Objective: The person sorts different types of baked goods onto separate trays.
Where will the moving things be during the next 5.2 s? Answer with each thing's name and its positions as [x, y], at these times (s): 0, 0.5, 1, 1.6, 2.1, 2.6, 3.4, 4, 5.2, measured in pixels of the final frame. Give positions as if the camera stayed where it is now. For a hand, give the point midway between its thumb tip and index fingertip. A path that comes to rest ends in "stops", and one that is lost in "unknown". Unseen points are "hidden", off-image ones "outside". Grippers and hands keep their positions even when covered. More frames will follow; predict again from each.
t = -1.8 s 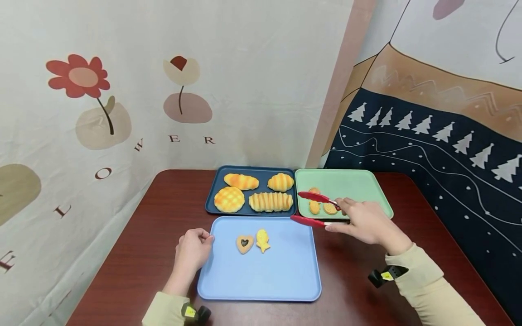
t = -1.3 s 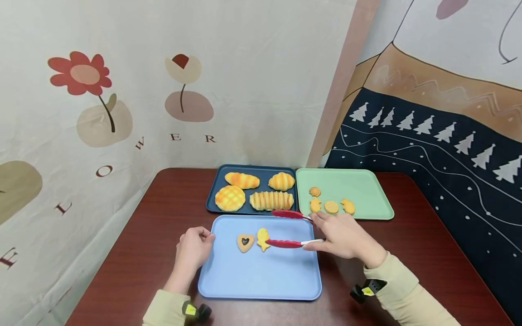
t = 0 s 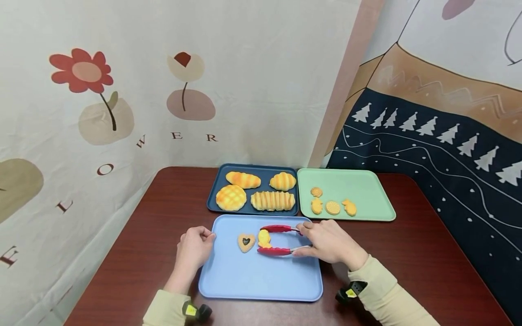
red kitchen tongs: [289, 240] [295, 232] [306, 220] [326, 207] [337, 201] [346, 195] [350, 195] [350, 194] [313, 207]
yellow fish-shaped cookie: [264, 239] [272, 230] [284, 216] [303, 199] [315, 194] [325, 188] [332, 188] [335, 192] [335, 192]
right hand: [289, 245] [297, 237] [309, 225] [329, 210] [340, 205] [347, 200] [352, 201] [353, 201] [318, 212]

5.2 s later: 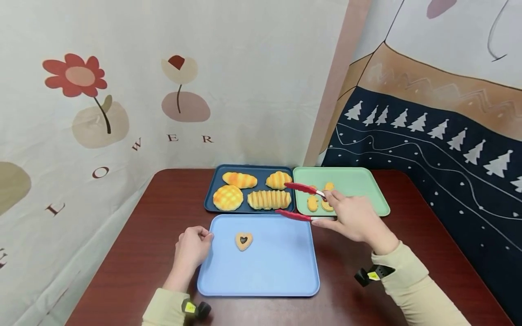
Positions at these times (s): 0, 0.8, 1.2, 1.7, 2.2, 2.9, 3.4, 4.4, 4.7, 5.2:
red kitchen tongs: [308, 204] [282, 227] [270, 237] [268, 241] [268, 242] [274, 236] [283, 223] [301, 209] [306, 206] [318, 201]
heart cookie with dark center: [244, 240] [244, 240] [244, 240] [244, 240] [244, 241] [249, 234] [259, 220] [277, 203] [284, 201] [295, 196]
right hand: [313, 208] [284, 232] [272, 240] [268, 245] [269, 247] [275, 241] [285, 227] [303, 214] [309, 211] [320, 206]

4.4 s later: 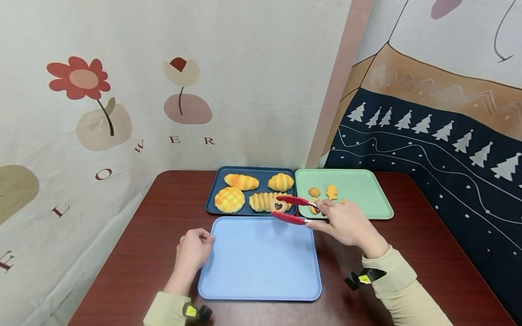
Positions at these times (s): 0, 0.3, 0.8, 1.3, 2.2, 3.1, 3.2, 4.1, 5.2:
red kitchen tongs: [303, 211] [308, 208] [320, 203] [335, 199] [355, 193] [366, 195] [365, 195] [367, 199] [357, 242]
heart cookie with dark center: [279, 206] [285, 203] [297, 198] [313, 192] [336, 186] [347, 188] stops
right hand: [305, 217] [311, 214] [322, 208] [337, 204] [358, 202] [368, 202] [368, 201] [369, 207] [359, 246]

